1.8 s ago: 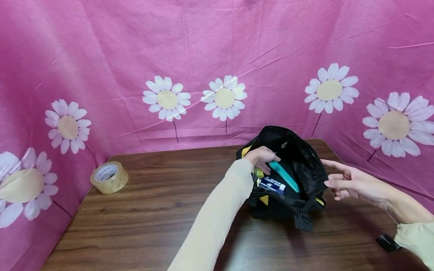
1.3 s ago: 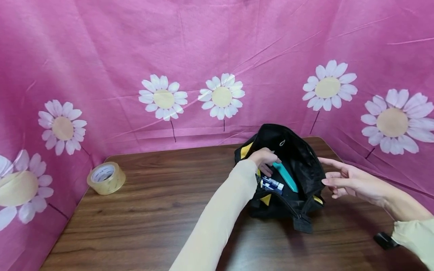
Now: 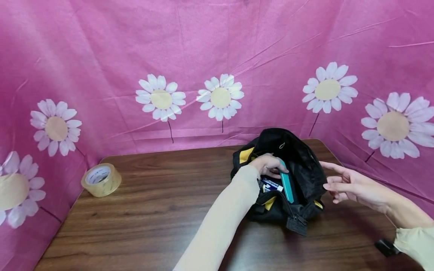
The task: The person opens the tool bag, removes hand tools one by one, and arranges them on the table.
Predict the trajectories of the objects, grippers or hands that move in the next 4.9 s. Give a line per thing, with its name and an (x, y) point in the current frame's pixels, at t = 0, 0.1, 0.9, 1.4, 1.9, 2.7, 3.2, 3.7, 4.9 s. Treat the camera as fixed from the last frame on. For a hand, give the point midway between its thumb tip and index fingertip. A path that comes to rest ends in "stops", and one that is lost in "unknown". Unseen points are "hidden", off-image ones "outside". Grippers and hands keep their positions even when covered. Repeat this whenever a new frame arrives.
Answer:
teal utility knife: (286, 181) (286, 178) (293, 161) (286, 140) (232, 141) (156, 173) (135, 194) (123, 197) (121, 196)
left hand: (292, 168) (294, 168) (304, 148) (297, 122) (244, 123) (163, 154) (144, 185) (130, 187) (123, 199)

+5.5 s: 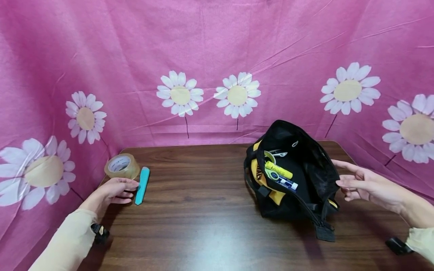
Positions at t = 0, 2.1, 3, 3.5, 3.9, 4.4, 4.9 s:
left hand: (140, 188) (294, 136) (332, 126) (311, 154) (300, 155) (294, 156) (288, 156)

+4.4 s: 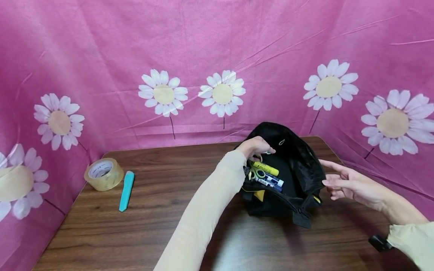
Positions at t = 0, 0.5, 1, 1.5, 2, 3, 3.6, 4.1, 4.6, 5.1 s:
yellow glue stick: (266, 168) (266, 168) (271, 170) (271, 169) (272, 167) (277, 169) (284, 165) (289, 149) (266, 134) (213, 144)
left hand: (280, 153) (274, 154) (274, 166) (275, 164) (277, 162) (283, 170) (291, 164) (295, 148) (268, 130) (209, 145)

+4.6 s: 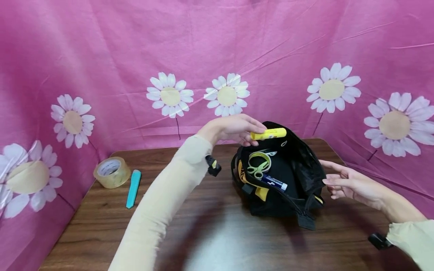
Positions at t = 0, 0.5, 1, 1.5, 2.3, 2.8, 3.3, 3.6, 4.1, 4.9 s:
yellow glue stick: (269, 134) (217, 143) (161, 173) (144, 179) (146, 185) (149, 184) (157, 182) stops
left hand: (271, 131) (213, 145) (158, 173) (142, 186) (146, 201) (149, 201) (161, 195) (161, 194) (187, 176) (305, 122)
right hand: (330, 173) (329, 173) (327, 173) (326, 173) (325, 172) (325, 173) (326, 173) (326, 173) (326, 172) (321, 164)

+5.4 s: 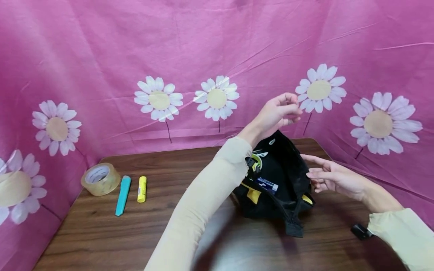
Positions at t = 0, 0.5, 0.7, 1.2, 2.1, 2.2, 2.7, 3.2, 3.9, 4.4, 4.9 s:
blue glue stick with white end: (267, 184) (267, 184) (267, 184) (267, 184) (271, 184) (271, 186) (269, 188) (273, 182) (277, 173) (279, 153) (266, 133)
left hand: (306, 107) (291, 160) (283, 167) (275, 174) (277, 181) (277, 182) (277, 187) (283, 182) (288, 171) (291, 149) (276, 129)

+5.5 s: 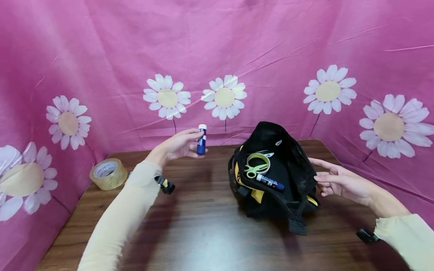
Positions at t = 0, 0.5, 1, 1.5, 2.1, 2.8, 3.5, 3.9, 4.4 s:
yellow glue stick: (150, 183) (150, 183) (150, 183) (150, 183) (150, 183) (136, 182) stops
blue glue stick with white end: (201, 140) (167, 173) (155, 185) (152, 189) (155, 186) (148, 185) stops
left hand: (208, 134) (174, 177) (163, 191) (159, 193) (159, 196) (154, 197) (154, 199) (161, 199) (188, 180)

